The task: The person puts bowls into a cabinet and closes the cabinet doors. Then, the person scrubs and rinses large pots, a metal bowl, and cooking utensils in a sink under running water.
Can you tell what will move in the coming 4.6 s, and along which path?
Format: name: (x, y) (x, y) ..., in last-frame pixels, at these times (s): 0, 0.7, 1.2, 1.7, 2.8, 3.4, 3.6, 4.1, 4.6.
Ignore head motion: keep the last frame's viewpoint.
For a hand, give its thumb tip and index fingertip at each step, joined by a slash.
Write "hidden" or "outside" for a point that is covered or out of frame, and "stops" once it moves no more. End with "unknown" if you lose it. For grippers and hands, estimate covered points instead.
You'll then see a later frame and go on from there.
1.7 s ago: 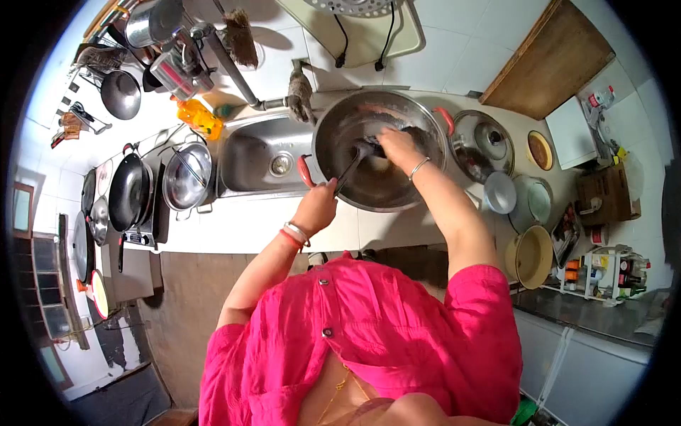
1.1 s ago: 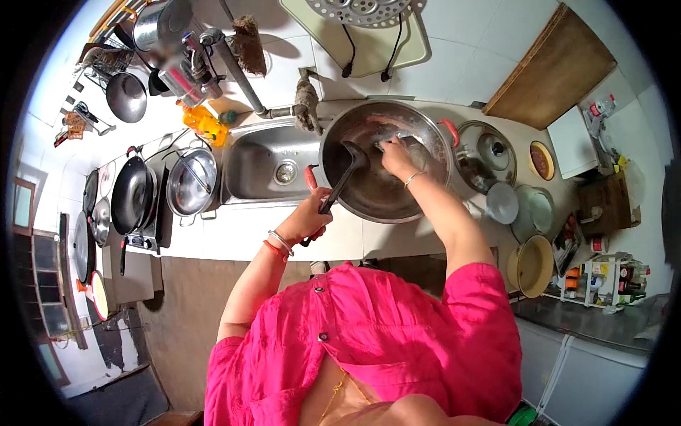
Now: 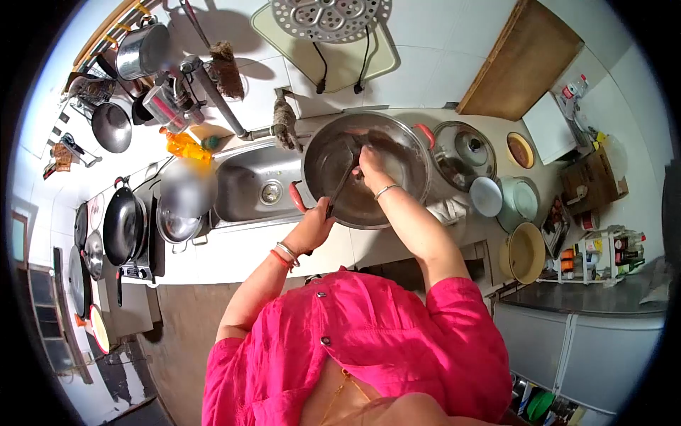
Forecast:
dark long-handled ladle: (345, 177) (343, 185) (340, 183) (339, 180) (332, 186) (314, 185) (320, 185) (326, 179) (236, 216)
steel wool scrubber: (362, 149) (365, 149) (344, 163) (348, 162) (339, 159) (355, 143) (362, 133) (354, 150) (363, 180)
left hand: (332, 219)/(327, 201) (320, 206)/(320, 204) (323, 209)/(324, 197) (320, 204)/(322, 195) (311, 211)/(315, 195) (289, 231)/(284, 210) (299, 231)/(294, 218) (306, 227)/(299, 218) (228, 255)/(229, 254)
right hand: (362, 145)/(357, 153) (366, 157)/(366, 147) (346, 186)/(339, 168) (347, 178)/(347, 160) (349, 168)/(336, 149) (351, 132)/(357, 124) (363, 123)/(366, 121) (360, 146)/(349, 143) (358, 191)/(365, 168)

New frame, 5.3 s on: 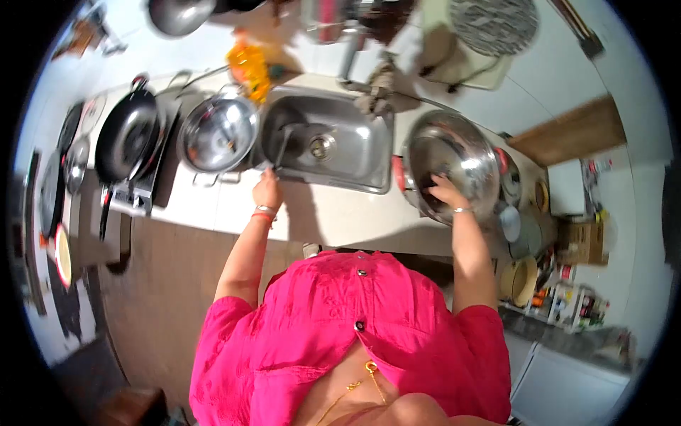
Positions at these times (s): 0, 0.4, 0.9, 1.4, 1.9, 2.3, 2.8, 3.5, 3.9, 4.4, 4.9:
dark long-handled ladle: (282, 149) (296, 147) (330, 143) stops
steel wool scrubber: (437, 179) (449, 169) (459, 151) (422, 122) (443, 219) (433, 194) (417, 161) (469, 183) hidden hidden hidden
left hand: (272, 183)/(270, 172) (279, 178)/(277, 169) (396, 164)/(381, 150) (415, 160)/(408, 154) (408, 153)/(404, 148) (409, 152)/(404, 147) (410, 151)/(405, 148) (409, 154)/(407, 151) (405, 151)/(402, 146) (409, 149)/(407, 148) (411, 149)/(408, 148)
right hand: (426, 191)/(431, 176) (432, 176)/(442, 168) (463, 144)/(462, 148) (420, 130)/(424, 123) (445, 225)/(446, 218) (412, 163)/(430, 143) (425, 172)/(418, 165) (474, 198)/(470, 185) (413, 195)/(410, 198) (447, 169)/(445, 162) (455, 161)/(455, 154)

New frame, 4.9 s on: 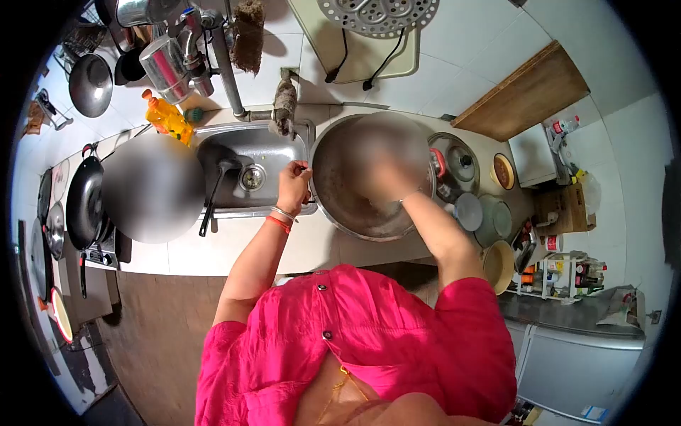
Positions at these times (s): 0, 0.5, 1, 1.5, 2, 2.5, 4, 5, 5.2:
steel wool scrubber: hidden hidden (347, 120) (320, 160) (363, 120) (377, 225) hidden (332, 206) hidden
right hand: (369, 166)/(370, 157) (365, 133)/(365, 135) (345, 118)/(343, 120) (319, 169)/(316, 159) (361, 122)/(377, 121) (375, 225)/(374, 227) (387, 136)/(370, 137) (335, 204)/(344, 207) (388, 173)/(388, 173)

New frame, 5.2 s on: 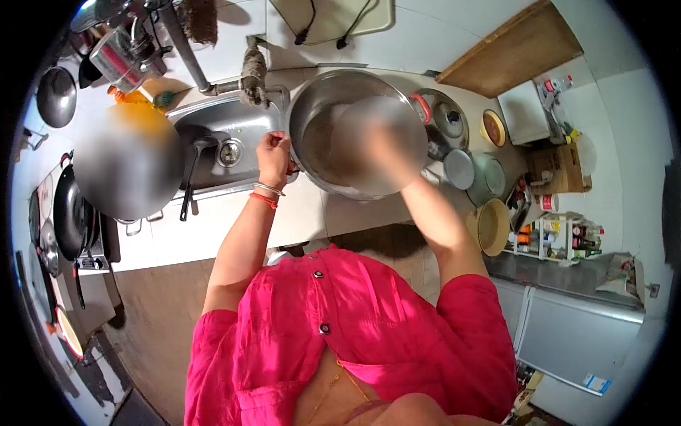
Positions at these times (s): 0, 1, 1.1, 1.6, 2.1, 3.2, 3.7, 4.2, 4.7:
steel wool scrubber: hidden hidden hidden hidden (330, 186) (363, 141) (352, 143) (355, 114) (322, 84)
right hand: (367, 131)/(368, 132) (351, 111)/(342, 102) (370, 104)/(358, 93) (380, 189)/(387, 185) (328, 193)/(340, 187) (375, 144)/(359, 123) (362, 151)/(349, 132) (363, 120)/(360, 103) (318, 87)/(318, 90)

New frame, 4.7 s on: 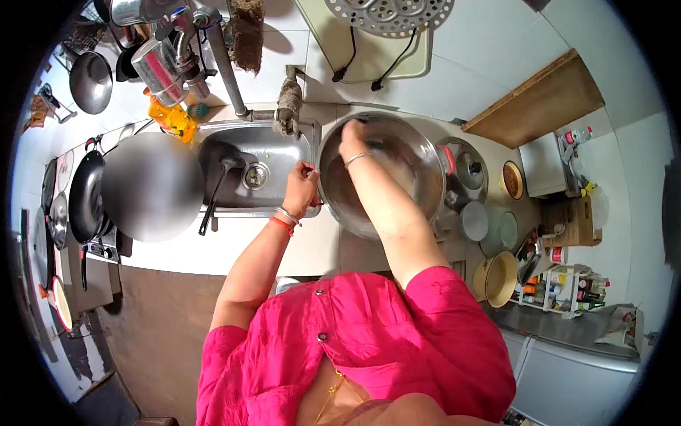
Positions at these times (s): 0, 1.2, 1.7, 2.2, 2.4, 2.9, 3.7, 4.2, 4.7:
steel wool scrubber: (354, 125) (436, 198) (331, 222) (361, 186) (374, 186) (386, 155) (404, 223) (363, 177) (363, 171)
right hand: (350, 127)/(349, 130) (440, 208)/(434, 197) (340, 227)/(347, 224) (364, 200)/(355, 180) (385, 194)/(376, 175) (390, 164)/(395, 148) (411, 225)/(399, 213) (370, 184)/(364, 178) (427, 173)/(421, 165)

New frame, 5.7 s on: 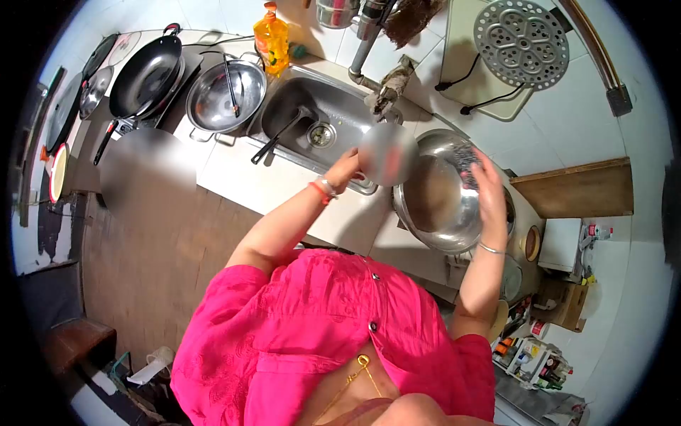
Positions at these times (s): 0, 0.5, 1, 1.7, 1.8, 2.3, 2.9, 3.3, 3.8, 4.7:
large steel pot with red handles: (445, 191) (445, 191) (445, 191) (445, 191) (445, 191) (445, 191) (445, 191) (447, 191) (440, 190) (417, 183)
steel wool scrubber: (465, 161) (467, 150) (457, 136) (392, 128) (394, 123) (395, 119) (398, 110) stops
left hand: (372, 152)/(377, 152) (280, 195)/(286, 196) (257, 188)/(262, 187) (228, 191)/(233, 191) (225, 190)/(230, 190) (236, 187)/(241, 187) (323, 178)/(328, 179) (402, 173)/(396, 154) (407, 169)/(399, 149) (346, 170)/(347, 174)
right hand: (474, 165)/(471, 149) (474, 155)/(475, 142) (452, 136)/(457, 124) (387, 131)/(396, 132) (393, 123)/(405, 125) (377, 118)/(396, 114) (422, 256)/(412, 256) (488, 248)/(484, 243) (502, 212)/(499, 206) (491, 143)/(488, 143)

